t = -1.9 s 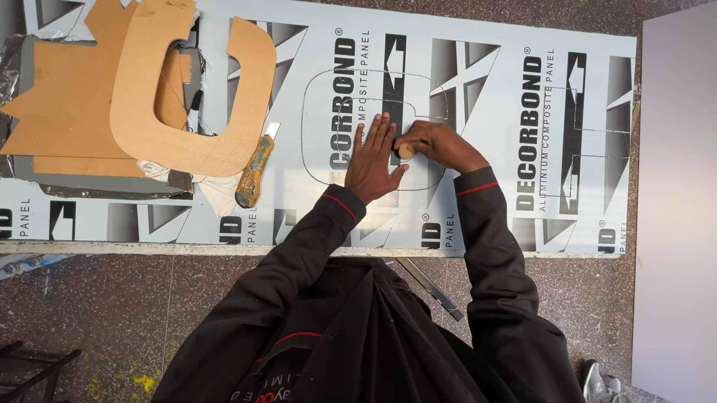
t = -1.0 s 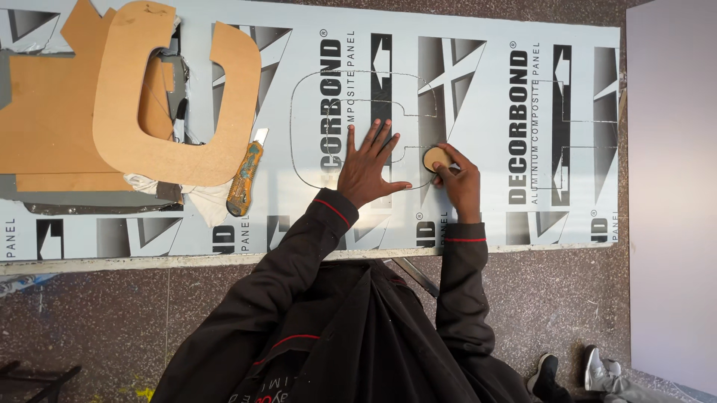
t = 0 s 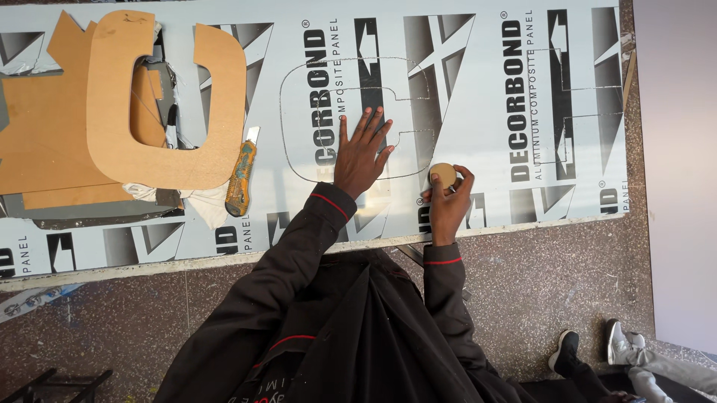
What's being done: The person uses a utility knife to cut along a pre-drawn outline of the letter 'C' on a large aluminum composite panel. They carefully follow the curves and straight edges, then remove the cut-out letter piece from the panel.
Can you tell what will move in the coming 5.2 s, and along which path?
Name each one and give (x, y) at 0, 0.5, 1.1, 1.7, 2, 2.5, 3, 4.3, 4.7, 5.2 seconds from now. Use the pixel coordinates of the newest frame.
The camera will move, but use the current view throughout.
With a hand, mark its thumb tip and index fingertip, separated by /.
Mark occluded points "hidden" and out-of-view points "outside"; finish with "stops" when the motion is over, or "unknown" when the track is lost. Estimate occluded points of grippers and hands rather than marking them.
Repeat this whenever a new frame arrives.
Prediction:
small round tan disc: (443, 176) (414, 174) (422, 174) (378, 180) (354, 182) (379, 181) (323, 179) (322, 189) (314, 192) (302, 196)
left hand: (394, 146)/(393, 121) (391, 167)/(388, 133) (381, 177)/(386, 140) (352, 176)/(357, 149) (327, 175)/(328, 149) (310, 174)/(312, 147) (309, 169)/(312, 144) (296, 172)/(298, 153) (302, 171)/(300, 151) (293, 169)/(297, 154)
right hand: (438, 175)/(455, 165) (413, 175)/(425, 165) (420, 175)/(433, 165) (377, 180)/(387, 168) (351, 182)/(363, 170) (378, 181)/(392, 170) (320, 178)/(332, 165) (313, 201)/(335, 180) (290, 210)/(296, 191) (291, 203)/(297, 189)

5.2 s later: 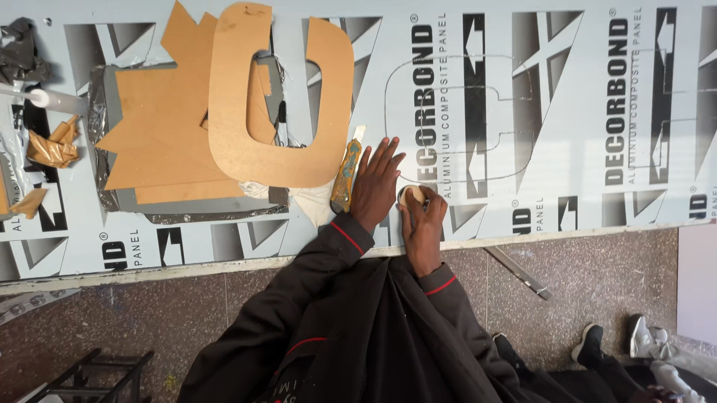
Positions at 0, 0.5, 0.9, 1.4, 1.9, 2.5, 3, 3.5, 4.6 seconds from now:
small round tan disc: (412, 197) (397, 169) (395, 162) (397, 170) (369, 150) (459, 184) (440, 198) (435, 185) (416, 181)
small scrap of brown backing paper: hidden hidden hidden (403, 169) (364, 238) stops
left hand: (400, 170)/(405, 154) (383, 166)/(394, 145) (388, 170)/(393, 146) (385, 168)/(399, 151) (353, 144)/(366, 137) (409, 181)/(406, 156) (411, 182)/(407, 154) (411, 183)/(410, 155) (390, 168)/(388, 142)
right hand: (401, 204)/(407, 190) (390, 184)/(400, 170) (394, 177)/(395, 173) (404, 179)/(398, 182) (396, 221)/(380, 212) (452, 196)/(453, 191) (429, 208)/(435, 195) (420, 193)/(423, 181) (410, 198)/(403, 186)

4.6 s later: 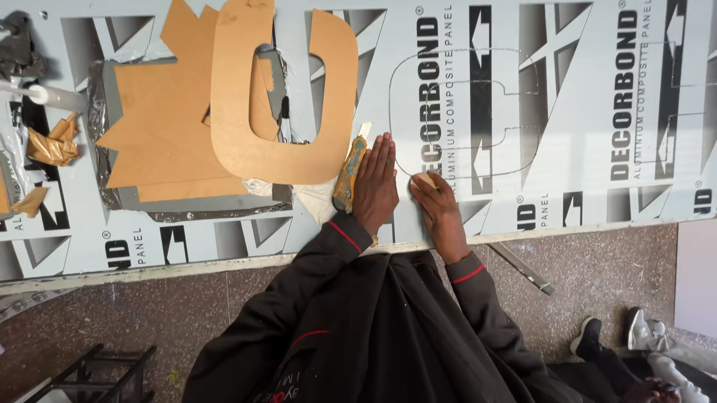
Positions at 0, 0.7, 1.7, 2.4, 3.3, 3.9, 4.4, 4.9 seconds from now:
small round tan disc: (422, 182) (408, 166) (398, 137) (398, 93) (412, 72) (423, 55) (457, 56) (462, 57)
left hand: (396, 169)/(395, 143) (388, 168)/(389, 142) (387, 167)/(379, 138) (392, 167)/(385, 138) (405, 171)/(395, 144) stops
right hand: (416, 199)/(409, 187) (400, 181)/(392, 168) (388, 152)/(383, 138) (384, 106)/(383, 92) (396, 86)/(398, 73) (407, 65)/(402, 59) (448, 57)/(452, 43) (448, 63)/(458, 59)

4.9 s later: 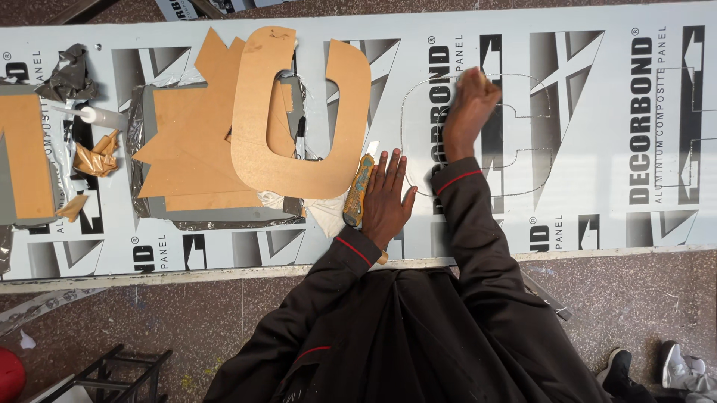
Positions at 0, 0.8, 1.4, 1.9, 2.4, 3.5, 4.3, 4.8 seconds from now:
small round tan disc: (470, 78) (547, 112) (547, 80) (540, 85) (487, 87) (394, 101) stops
worn yellow and blue utility knife: (360, 187) (360, 187) (360, 187) (360, 187) (360, 187) (430, 216) (425, 211) (417, 203)
left hand: (415, 186)/(405, 156) (427, 196)/(415, 162) (429, 192)/(417, 158) (427, 191)/(415, 160) (418, 190)/(409, 167) (418, 215)/(420, 202) (417, 223)/(418, 195) (406, 213)/(411, 184)
right hand: (457, 85)/(467, 81) (537, 120)/(542, 106) (539, 97)/(535, 81) (529, 94)/(561, 64) (474, 97)/(496, 69) (426, 226)/(427, 204) (419, 217)/(418, 198) (413, 212)/(414, 191)

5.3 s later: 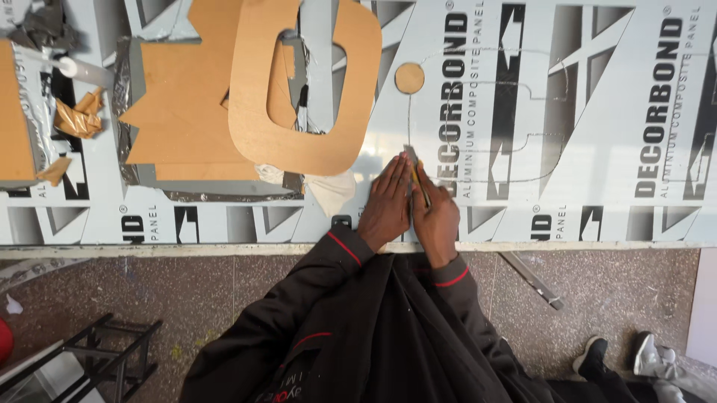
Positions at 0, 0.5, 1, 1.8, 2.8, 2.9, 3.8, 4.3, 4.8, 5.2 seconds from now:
small round tan disc: (409, 77) (409, 77) (409, 77) (409, 77) (409, 77) (409, 77) (342, 82) stops
worn yellow and blue utility knife: (418, 178) (418, 163) (419, 143) (419, 153) (420, 133) (419, 134) (417, 131) (418, 119) (418, 113) (417, 109)
left hand: (408, 194)/(412, 162) (411, 187)/(415, 156) (404, 183)/(412, 152) (414, 161)/(417, 135) (416, 142)/(416, 115) (416, 143)/(416, 116) (392, 111)/(396, 95) (415, 120)/(416, 101) (418, 109)/(416, 93) (419, 99)/(417, 87)
right hand: (414, 188)/(417, 166) (413, 174)/(417, 151) (417, 155)/(423, 132) (417, 161)/(417, 141) (417, 141)/(417, 121) (416, 142)/(417, 122) (418, 134)/(417, 118) (417, 120)/(417, 106) (416, 112)/(418, 96) (413, 105)/(412, 91)

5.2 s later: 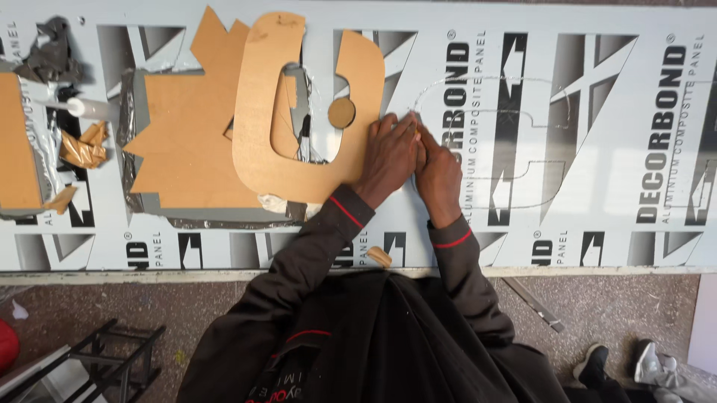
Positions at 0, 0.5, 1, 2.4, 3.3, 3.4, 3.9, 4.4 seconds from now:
worn yellow and blue utility knife: (418, 142) (421, 135) (419, 142) (419, 130) (442, 225) (438, 224) (427, 221) (414, 201)
left hand: (421, 135)/(418, 122) (424, 128)/(423, 114) (423, 132)/(420, 117) (409, 143)/(416, 124) (412, 233)/(415, 200) (413, 232)/(413, 197) (420, 234)/(415, 195) (414, 227)/(410, 192)
right hand: (415, 141)/(413, 125) (418, 135)/(419, 118) (416, 137)/(417, 121) (420, 125)/(427, 103) (434, 227)/(434, 208) (430, 225)/(428, 207) (421, 218)/(417, 201) (412, 200)/(413, 176)

